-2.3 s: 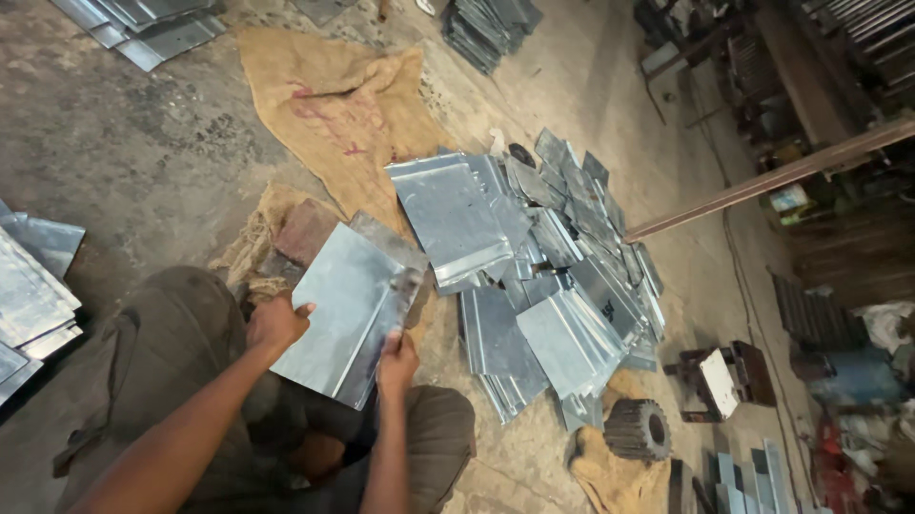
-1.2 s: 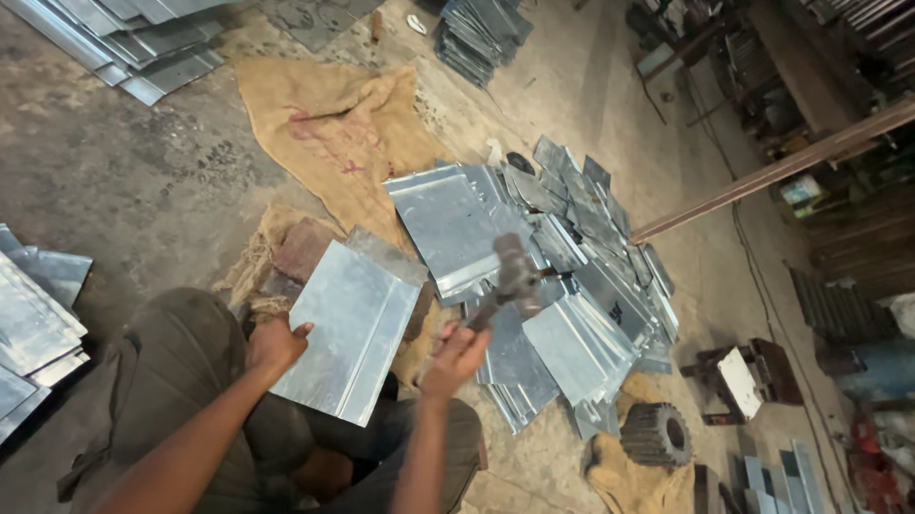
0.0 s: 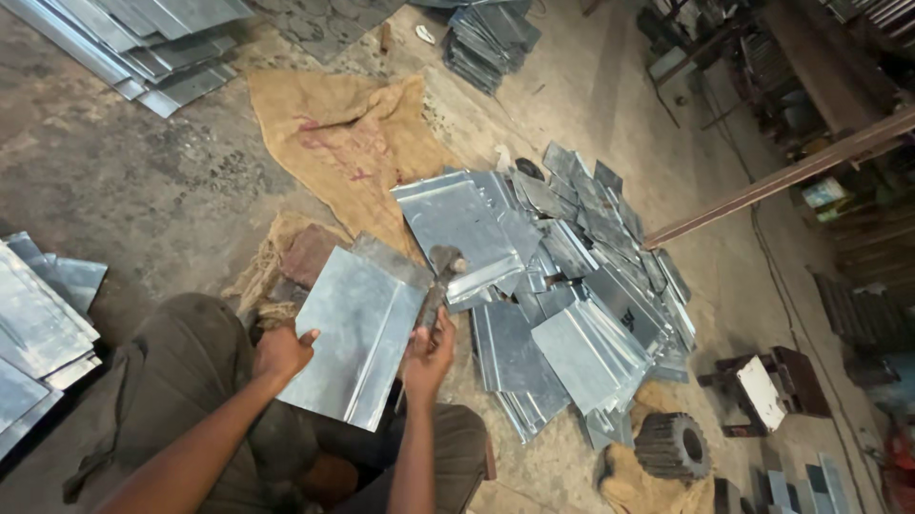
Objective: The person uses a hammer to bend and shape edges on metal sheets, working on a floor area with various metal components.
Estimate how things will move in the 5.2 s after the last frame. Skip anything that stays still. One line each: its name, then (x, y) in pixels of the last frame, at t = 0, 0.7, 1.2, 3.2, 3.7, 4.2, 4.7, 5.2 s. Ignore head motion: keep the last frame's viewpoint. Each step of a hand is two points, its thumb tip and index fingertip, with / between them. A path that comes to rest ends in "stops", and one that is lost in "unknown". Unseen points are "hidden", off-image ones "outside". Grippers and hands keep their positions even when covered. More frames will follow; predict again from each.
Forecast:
ridged galvanized metal sheet: (353, 337) (345, 334) (380, 261) (375, 249) stops
hammer: (435, 293) (415, 313) (437, 325) (528, 332) (578, 358) (672, 408) (430, 332) (474, 360)
left hand: (317, 328)/(292, 324) (315, 329)/(289, 333) (359, 276)/(337, 252) (366, 285)/(320, 249) stops
right hand: (421, 330)/(440, 313) (410, 337)/(421, 317) (425, 357)/(438, 347) (502, 349)/(496, 356) (424, 349)/(425, 347) (671, 429)/(625, 376) (431, 365)/(419, 384) (449, 369)/(444, 373)

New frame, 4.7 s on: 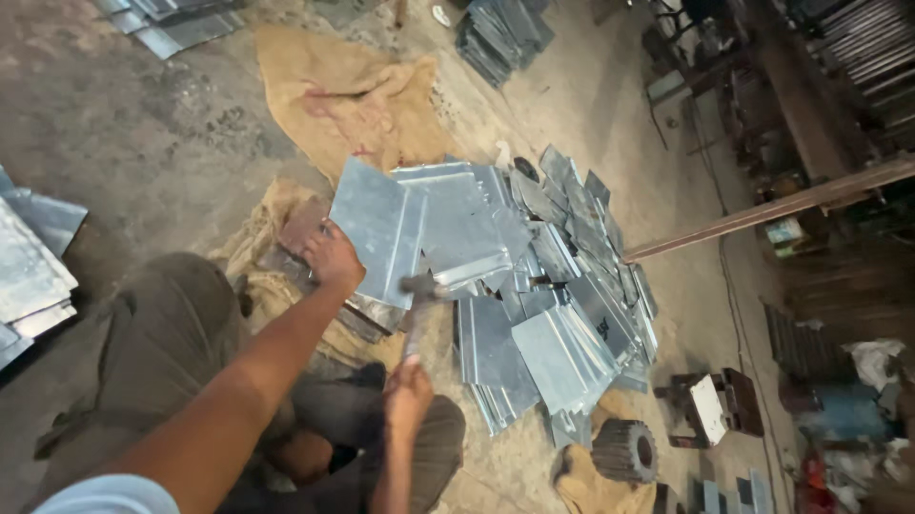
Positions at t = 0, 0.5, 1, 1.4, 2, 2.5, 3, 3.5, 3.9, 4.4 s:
hammer: (416, 320) (459, 353) (636, 400) (409, 312) (390, 316) (620, 448) (603, 356) (433, 301) (431, 309) (391, 323)
right hand: (413, 354)/(398, 371) (433, 359)/(426, 363) (552, 386)/(532, 371) (406, 344)/(395, 358) (405, 338)/(403, 345) (557, 400)/(542, 373) (532, 363)/(510, 358) (415, 338)/(413, 348) (410, 339)/(409, 345) (393, 352)/(387, 362)

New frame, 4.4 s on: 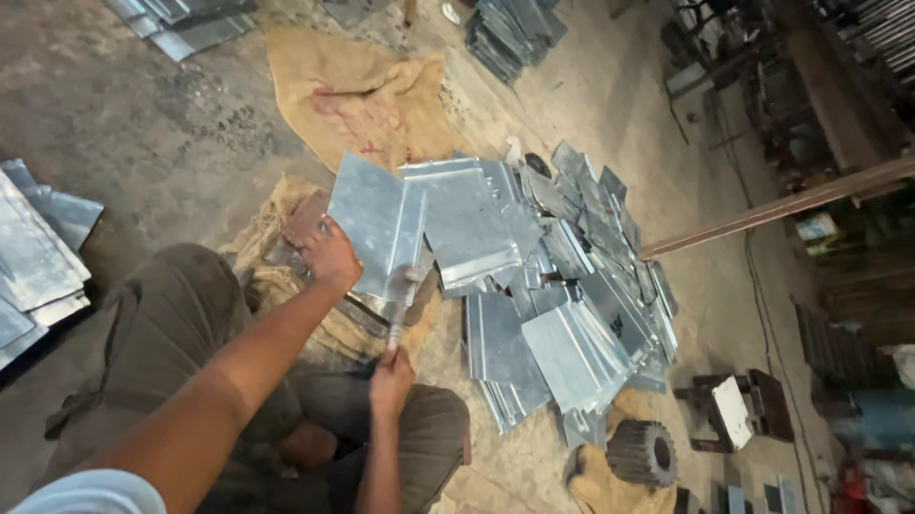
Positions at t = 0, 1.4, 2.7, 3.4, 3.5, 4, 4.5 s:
ridged galvanized metal sheet: (373, 230) (444, 244) (332, 332) (336, 324) (333, 322) (327, 325) (324, 321)
hammer: (399, 314) (424, 356) (446, 294) (450, 296) (424, 291) (414, 284) (402, 288)
left hand: (361, 260)/(320, 212) (387, 254)/(392, 242) (307, 331)/(285, 306) (304, 318)/(278, 313) (303, 318)/(277, 315) (297, 317)/(268, 316) (294, 312)/(267, 310)
right hand: (400, 343)/(394, 353) (417, 359)/(412, 371) (431, 329)/(461, 311) (427, 320)/(451, 302) (414, 316)/(435, 297) (415, 308)/(430, 282) (407, 308)/(419, 286)

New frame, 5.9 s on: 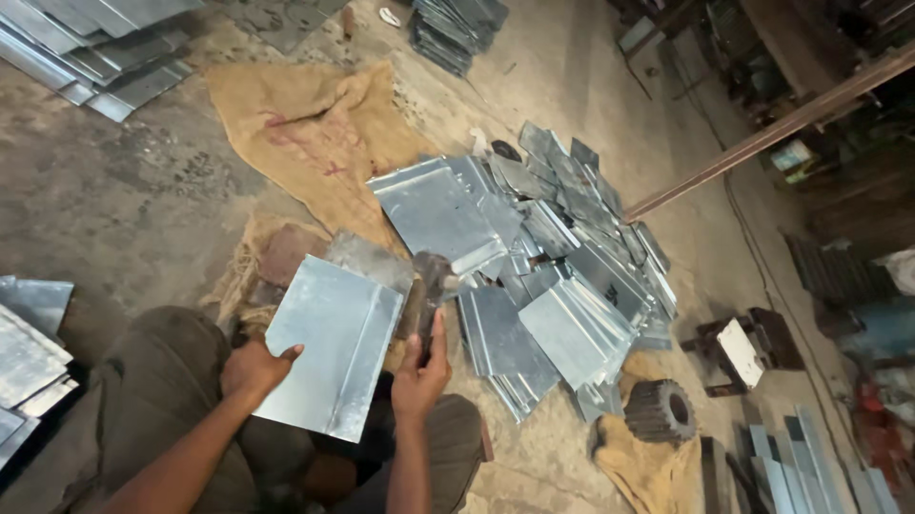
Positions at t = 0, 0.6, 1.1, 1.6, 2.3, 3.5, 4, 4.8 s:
ridged galvanized metal sheet: (330, 347) (335, 347) (331, 353) (332, 356) (331, 360) (337, 347) (330, 346) (354, 276)
hammer: (427, 307) (444, 313) (455, 319) (435, 321) (398, 328) (421, 316) (394, 322) (427, 341)
left hand: (303, 348)/(268, 346) (305, 348)/(269, 348) (301, 351)/(265, 352) (303, 353)/(267, 353) (304, 355)/(269, 361) (307, 344)/(269, 357) (302, 344)/(268, 346) (328, 337)/(332, 302)
right hand: (413, 337)/(439, 314) (420, 345)/(442, 325) (432, 351)/(456, 332) (422, 354)/(440, 334) (400, 343)/(413, 323) (408, 346)/(428, 319) (393, 351)/(404, 321) (420, 365)/(435, 345)

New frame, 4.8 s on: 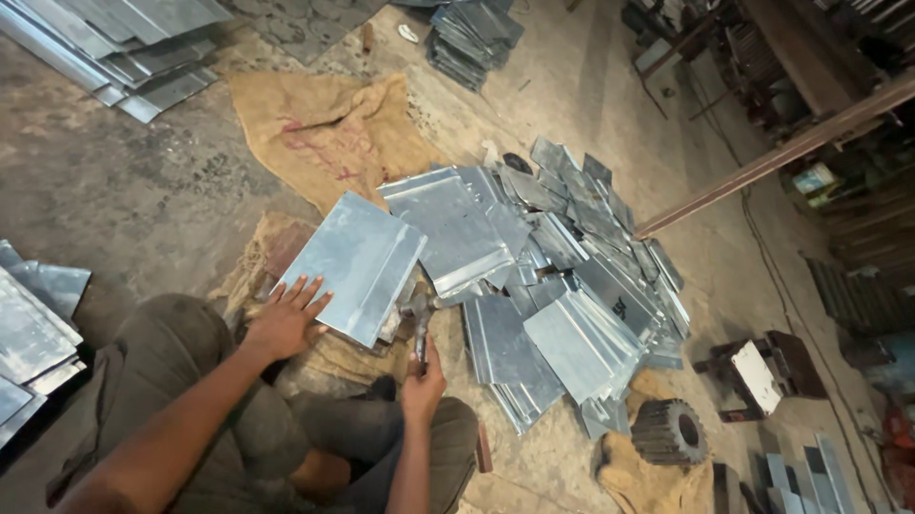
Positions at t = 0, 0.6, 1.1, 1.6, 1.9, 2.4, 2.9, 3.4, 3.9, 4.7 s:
ridged galvanized metal sheet: (350, 268) (359, 248) (358, 247) (361, 249) (357, 249) (349, 248) (350, 244) (351, 247) (350, 252) (353, 258)
hammer: (420, 331) (401, 322) (411, 307) (474, 320) (425, 321) (438, 313) (445, 328) (463, 343) (464, 347) (400, 333)
left hand: (324, 328)/(328, 293) (370, 327)/(353, 277) (350, 337)/(349, 281) (339, 336)/(347, 281) (341, 341)/(344, 282) (355, 350)/(350, 284) (352, 341)/(351, 280) (354, 340)/(350, 282) (348, 345)/(349, 286) (344, 350)/(352, 287)
right hand: (414, 355)/(429, 336) (398, 340)/(414, 320) (402, 330)/(426, 312) (443, 345)/(474, 327) (417, 338)/(435, 320) (429, 335)/(422, 324) (417, 327)/(411, 336) (436, 340)/(421, 353) (434, 348)/(422, 354) (392, 346)/(408, 326)

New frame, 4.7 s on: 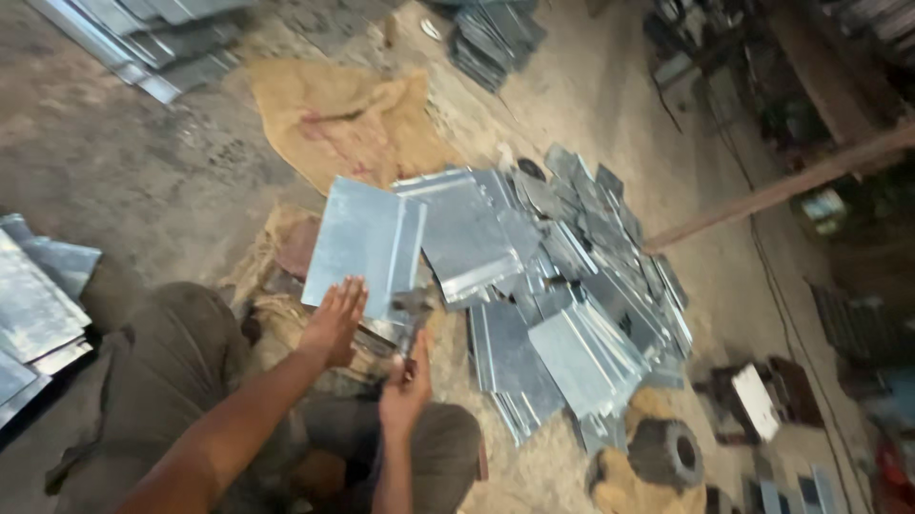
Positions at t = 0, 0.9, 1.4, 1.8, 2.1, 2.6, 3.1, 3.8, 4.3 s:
hammer: (409, 333) (402, 309) (421, 314) (433, 320) (415, 324) (419, 310) (437, 333) (410, 305) (396, 314)
left hand: (348, 344)/(361, 280) (360, 350)/(360, 283) (362, 348)/(364, 282) (362, 349)/(364, 282) (363, 354)/(366, 288) (358, 354)/(366, 286) (350, 303)/(324, 269) (329, 285)/(300, 289) (325, 289)/(298, 287)
right hand: (400, 346)/(417, 327) (399, 332)/(419, 310) (409, 339)/(433, 321) (410, 351)/(434, 330) (403, 356)/(422, 334) (404, 346)/(424, 325) (422, 356)/(438, 340) (404, 331)/(421, 314) (394, 338)/(407, 320)

